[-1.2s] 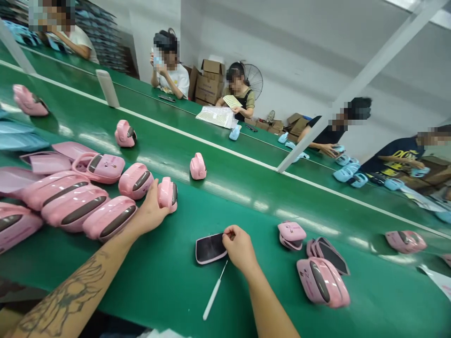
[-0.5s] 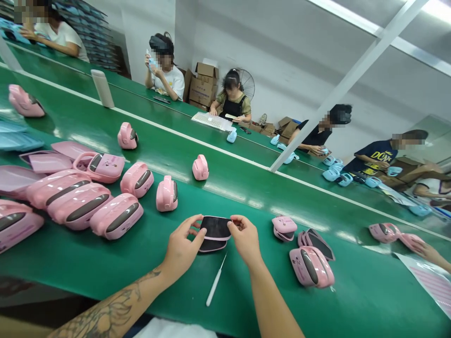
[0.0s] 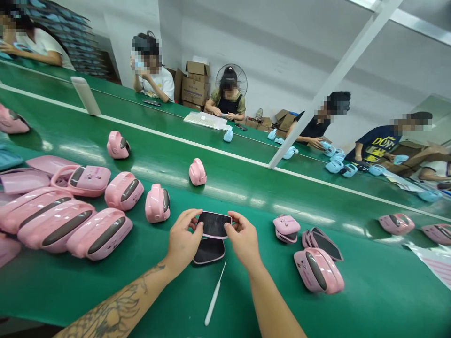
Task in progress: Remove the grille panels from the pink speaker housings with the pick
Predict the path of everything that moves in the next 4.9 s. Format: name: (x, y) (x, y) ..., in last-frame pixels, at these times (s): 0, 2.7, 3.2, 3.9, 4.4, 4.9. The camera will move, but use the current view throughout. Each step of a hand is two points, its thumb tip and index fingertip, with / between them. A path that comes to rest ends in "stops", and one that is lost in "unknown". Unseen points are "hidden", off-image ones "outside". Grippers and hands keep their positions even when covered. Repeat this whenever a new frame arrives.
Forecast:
pink speaker housing with handle: (197, 172) (215, 203) (219, 203) stops
left hand: (199, 221)/(202, 211) (225, 197)/(224, 194) (227, 195)/(227, 195) (230, 194)/(225, 190) (232, 198)/(227, 192) (233, 202)/(224, 187)
right hand: (226, 222)/(226, 213) (219, 222)/(229, 191) (220, 223)/(231, 188) (218, 224)/(233, 186) (217, 226)/(233, 186) (216, 228)/(234, 186)

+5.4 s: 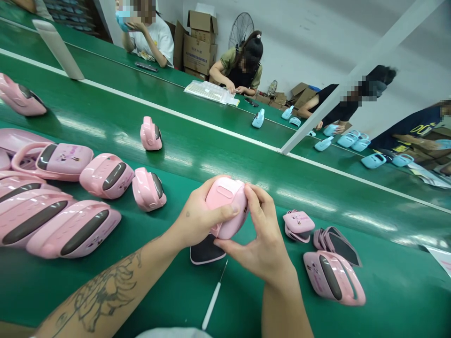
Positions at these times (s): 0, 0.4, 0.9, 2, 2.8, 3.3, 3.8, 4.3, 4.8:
pink speaker housing with handle: (226, 207) (225, 206) (216, 186) (240, 206) (209, 235) (209, 241) (211, 237) (249, 335) (258, 318)
pink panel with black backing: hidden hidden (224, 191) (235, 228) hidden hidden hidden hidden hidden
left hand: (244, 206)/(234, 184) (242, 199)/(235, 188) (212, 195)/(210, 165) (234, 217)/(232, 181) (180, 205)/(206, 207) (176, 210)/(207, 218) (191, 207)/(213, 209) outside/(247, 309) outside/(258, 289)
right hand: (218, 235)/(246, 184) (215, 234)/(243, 183) (248, 198)/(223, 182) (254, 220)/(248, 197) (204, 263)/(228, 220) (207, 283)/(221, 226) (211, 274)/(227, 226) outside/(247, 293) outside/(258, 281)

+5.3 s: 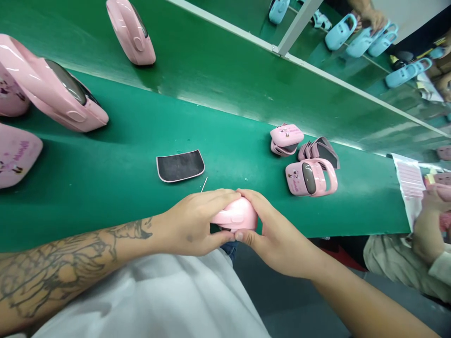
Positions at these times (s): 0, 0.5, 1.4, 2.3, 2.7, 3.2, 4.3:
pink speaker housing with handle: (235, 215) (236, 204) (234, 186) (246, 188) (252, 167) hidden (239, 44)
pink speaker housing with handle: (131, 31) (131, 31) (131, 31) (131, 31) (131, 31) (131, 31) (190, 58)
pink panel with black backing: hidden hidden hidden hidden (245, 201) (222, 191) hidden
left hand: (237, 232)/(247, 201) (234, 235)/(245, 190) (225, 222)/(234, 187) (236, 220)/(240, 185) (241, 209)/(233, 149) (223, 202)/(215, 142) (186, 51)/(178, 42)
right hand: (232, 231)/(233, 190) (238, 230)/(227, 191) (240, 218)/(241, 179) (234, 220)/(240, 184) (275, 191)/(261, 170) (252, 177)/(232, 152) (237, 87)/(248, 84)

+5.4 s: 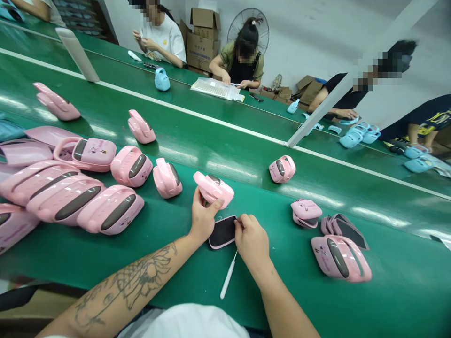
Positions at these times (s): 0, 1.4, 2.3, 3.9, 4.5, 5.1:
pink speaker housing with handle: (214, 190) (203, 191) (222, 173) (227, 186) (220, 194) (220, 195)
pink panel with black backing: (223, 232) (223, 231) (226, 207) hidden hidden hidden
left hand: (223, 196)/(212, 186) (213, 196)/(200, 183) (220, 177)/(224, 174) (235, 205)/(225, 164) (230, 186)/(230, 182) (230, 188)/(233, 186)
right hand: (239, 220)/(237, 227) (227, 239)/(223, 245) (250, 190)/(221, 189) (247, 182)/(227, 181) (216, 221)/(233, 174) (216, 224)/(232, 175)

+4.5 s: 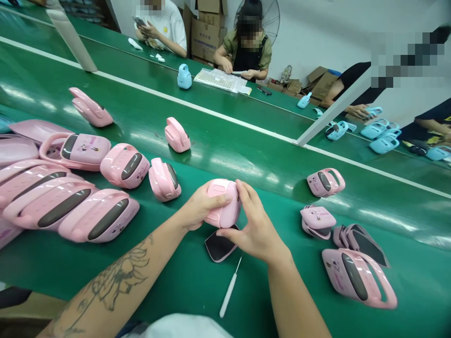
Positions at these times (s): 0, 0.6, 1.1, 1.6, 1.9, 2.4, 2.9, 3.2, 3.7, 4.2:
left hand: (234, 195)/(234, 186) (234, 198)/(237, 192) (236, 199)/(237, 192) (234, 201)/(235, 188) (235, 208)/(230, 184) (235, 209)/(230, 184) (234, 202)/(230, 186) (235, 198)/(231, 190) (235, 198)/(230, 185) (237, 205)/(226, 179)
right hand: (218, 231)/(238, 180) (217, 235)/(237, 182) (219, 235)/(236, 183) (217, 236)/(237, 184) (221, 232)/(238, 186) (221, 231)/(236, 189) (214, 236)/(236, 185) (216, 237)/(234, 184) (217, 233)/(234, 184) (218, 232)/(231, 190)

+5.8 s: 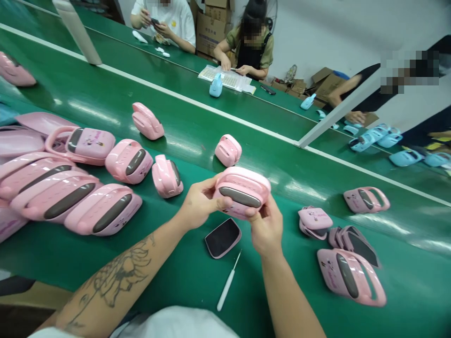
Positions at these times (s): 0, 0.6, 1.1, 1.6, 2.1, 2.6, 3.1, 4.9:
pink speaker housing with handle: (242, 192) (255, 200) (258, 196) (275, 186) (290, 170) (296, 179) stops
pink speaker housing with handle: (228, 150) (228, 150) (228, 150) (228, 150) (249, 155) (222, 183) (220, 186) (249, 177)
pink panel with black backing: hidden (242, 209) (242, 200) (271, 188) hidden hidden hidden hidden
pink panel with black backing: (223, 238) (223, 238) (223, 238) (223, 238) (223, 238) (224, 240) (234, 224) hidden
right hand: (247, 207)/(249, 185) (276, 197)/(254, 182) (270, 177)/(254, 175) (282, 177)/(266, 173) (287, 167)/(295, 166) (234, 224)/(232, 224) (246, 215)/(250, 218) (260, 177)/(245, 169)

